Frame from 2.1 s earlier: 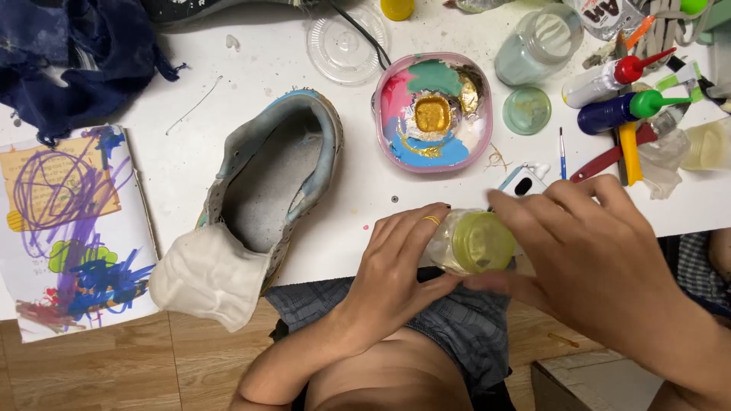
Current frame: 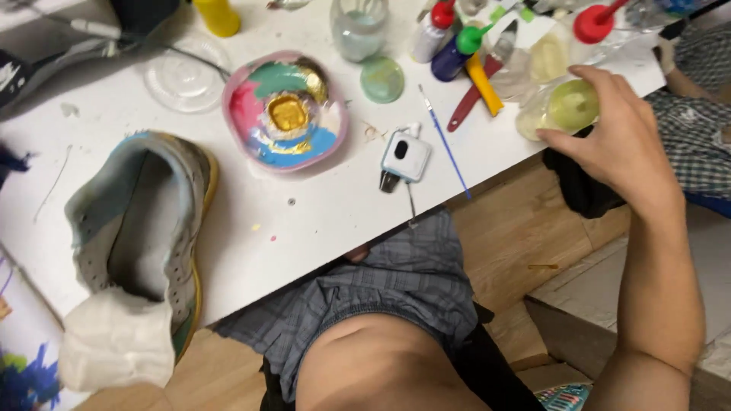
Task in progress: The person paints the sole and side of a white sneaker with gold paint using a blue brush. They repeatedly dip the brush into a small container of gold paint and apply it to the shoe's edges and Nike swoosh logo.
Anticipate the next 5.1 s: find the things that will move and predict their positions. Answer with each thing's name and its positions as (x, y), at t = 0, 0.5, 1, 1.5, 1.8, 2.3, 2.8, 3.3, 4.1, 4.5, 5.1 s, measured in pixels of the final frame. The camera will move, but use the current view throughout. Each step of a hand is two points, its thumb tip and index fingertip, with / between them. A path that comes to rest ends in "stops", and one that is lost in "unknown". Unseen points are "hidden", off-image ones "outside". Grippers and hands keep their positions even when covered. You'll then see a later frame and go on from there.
thin blue paintbrush: (445, 144) (445, 144) (453, 150) (465, 69) (314, 55) (307, 54) (296, 59) (304, 69) (295, 69) (299, 76) (306, 73)
right hand: (542, 135)/(572, 68) (475, 161)/(469, 156) (453, 166)/(460, 175) (433, 79)/(445, 63) (277, 60)/(280, 61) (268, 58)/(273, 62) (253, 64)/(262, 67) (260, 72)/(264, 72) (253, 75)/(256, 71) (257, 79)/(257, 75) (258, 80)/(263, 79)

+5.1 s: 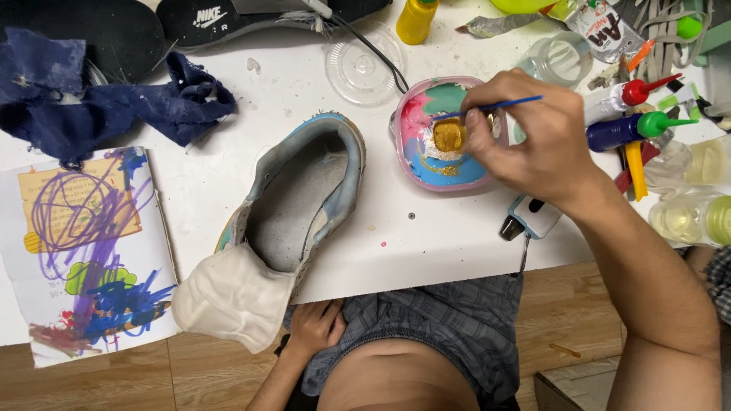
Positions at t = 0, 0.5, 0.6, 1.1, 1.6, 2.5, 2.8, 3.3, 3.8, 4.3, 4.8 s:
thin blue paintbrush: (482, 108) (486, 109) (478, 113) (477, 112) (480, 112) (476, 111) (483, 114) (484, 120) (493, 120) (500, 118) (492, 117)
right hand: (465, 111)/(465, 110) (469, 112)/(467, 110) (467, 113)/(466, 109) (468, 112)/(465, 107) (466, 113)/(465, 112) (465, 114)/(464, 110) (471, 114)/(471, 110) (471, 120)/(469, 117) stops

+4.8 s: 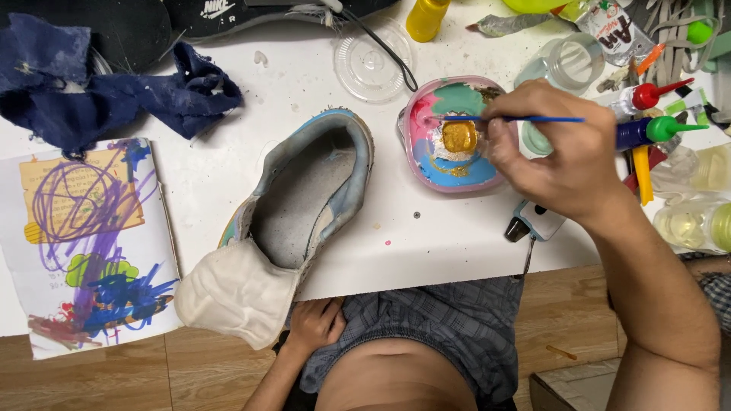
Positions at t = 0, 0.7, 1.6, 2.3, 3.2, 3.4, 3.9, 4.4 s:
thin blue paintbrush: (506, 119) (505, 120) (496, 130) (484, 124) (498, 127) (496, 130) (521, 118) (555, 97)
right hand: (490, 122)/(488, 118) (488, 122)/(487, 118) (484, 130)/(481, 128) (475, 127)/(470, 124) (482, 129)/(477, 126) (482, 131)/(480, 128) (507, 119)/(507, 114) (536, 95)/(537, 101)

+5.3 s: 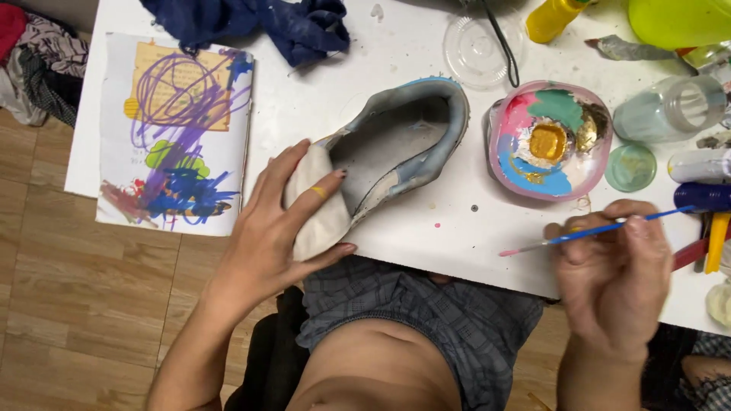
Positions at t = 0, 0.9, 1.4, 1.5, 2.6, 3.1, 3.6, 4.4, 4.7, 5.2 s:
thin blue paintbrush: (596, 229) (561, 245) (489, 160) (487, 161) (510, 175) (472, 310) (480, 310) (485, 304) (482, 308) (482, 310)
white sneaker with gold sole: (371, 166) (381, 240) stops
left hand: (350, 242)/(338, 175) (325, 273)/(338, 214) (337, 257)/(355, 211) (338, 257)/(356, 210) (334, 259)/(351, 210) (331, 257)/(346, 209) stops
right hand: (629, 222)/(612, 214) (607, 231)/(576, 233) (459, 164)/(458, 183) (455, 168)/(459, 186) (477, 176)/(473, 185) (460, 293)/(454, 292) (461, 303)/(458, 290) (468, 300)/(461, 288) (464, 306)/(458, 290) (461, 309)/(455, 291)

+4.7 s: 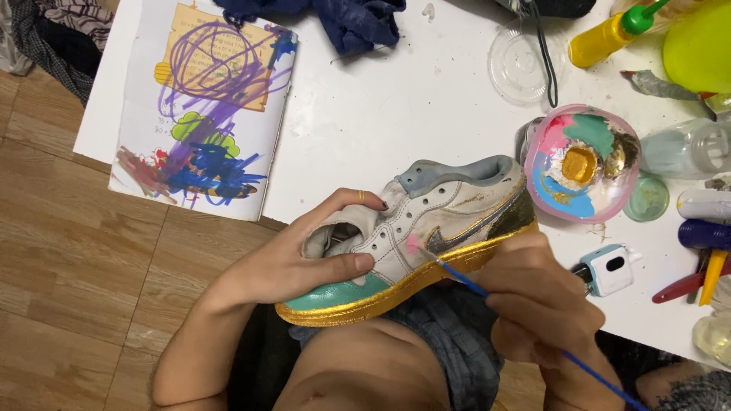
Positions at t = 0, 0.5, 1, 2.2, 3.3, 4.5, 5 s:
thin blue paintbrush: (529, 328) (531, 329) (526, 332) (725, 225) (643, 172) (656, 156) (656, 157)
white sneaker with gold sole: (408, 242) (407, 241) (407, 243) (408, 243) (382, 249) stops
left hand: (372, 263)/(385, 211) (370, 260)/(385, 211) (369, 262)/(384, 211) (356, 257)/(371, 207) (325, 270)/(336, 205) stops
right hand: (514, 324)/(499, 306) (512, 327)/(498, 306) (508, 334)/(489, 307) outside/(721, 220) (632, 161)/(612, 165) (647, 141)/(622, 148) (646, 142)/(623, 146)

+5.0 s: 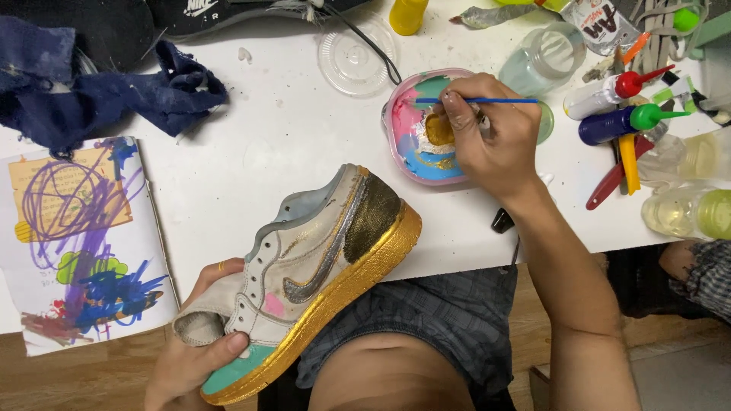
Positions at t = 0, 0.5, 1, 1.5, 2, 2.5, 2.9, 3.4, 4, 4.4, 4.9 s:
thin blue paintbrush: (472, 100) (473, 106) (466, 108) (470, 110) (463, 118) (464, 114) (459, 126) (474, 117) (478, 117) (471, 120) (469, 123)
right hand: (451, 93)/(445, 101) (452, 100)/(450, 112) (448, 101)/(441, 108) (447, 105)/(444, 116) (441, 111)/(437, 121) (445, 109)/(441, 119) (441, 119)/(437, 127) (448, 110)/(448, 118) (454, 111)/(450, 112) (450, 114)/(443, 118) (449, 117)/(441, 119)

